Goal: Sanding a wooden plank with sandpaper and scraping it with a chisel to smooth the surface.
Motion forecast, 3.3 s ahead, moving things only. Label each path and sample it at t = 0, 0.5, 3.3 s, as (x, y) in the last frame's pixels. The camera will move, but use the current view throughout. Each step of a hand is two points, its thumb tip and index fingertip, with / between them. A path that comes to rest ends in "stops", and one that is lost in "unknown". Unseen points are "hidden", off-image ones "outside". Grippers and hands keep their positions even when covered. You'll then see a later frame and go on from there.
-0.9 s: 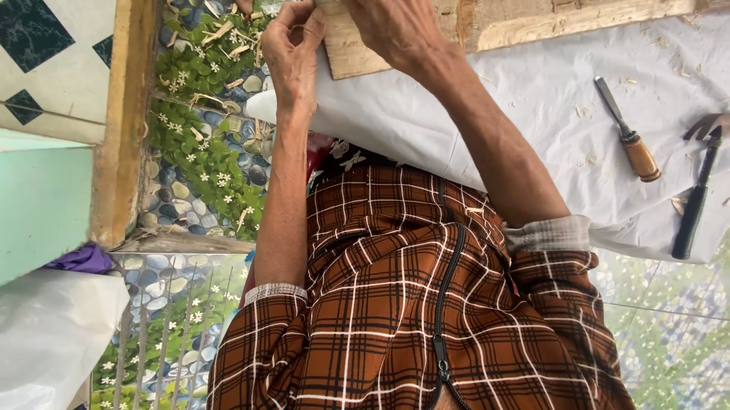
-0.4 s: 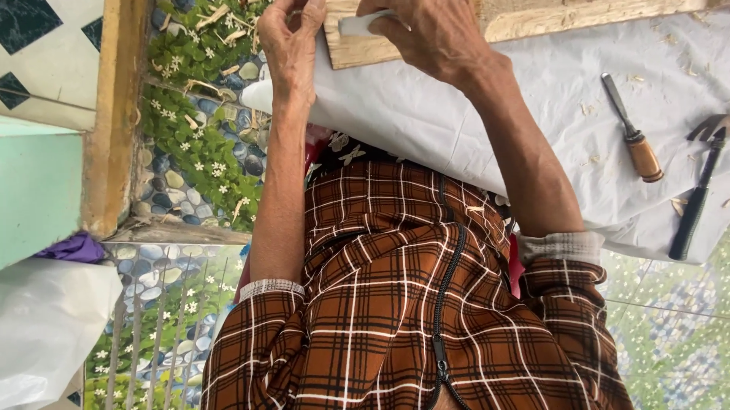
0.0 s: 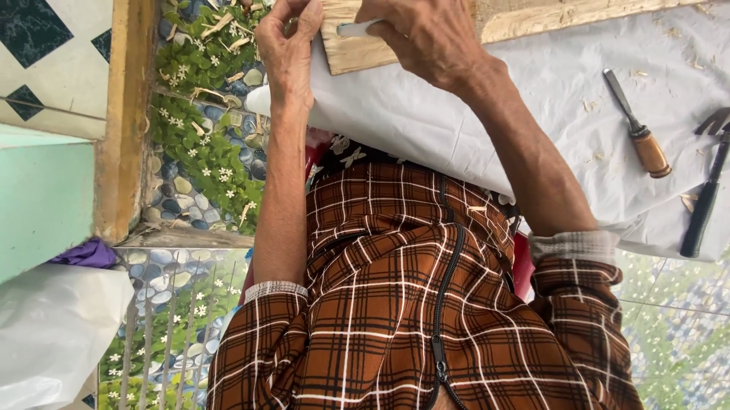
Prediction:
right hand: (375, 25)/(369, 18) (370, 19)/(380, 29) unknown

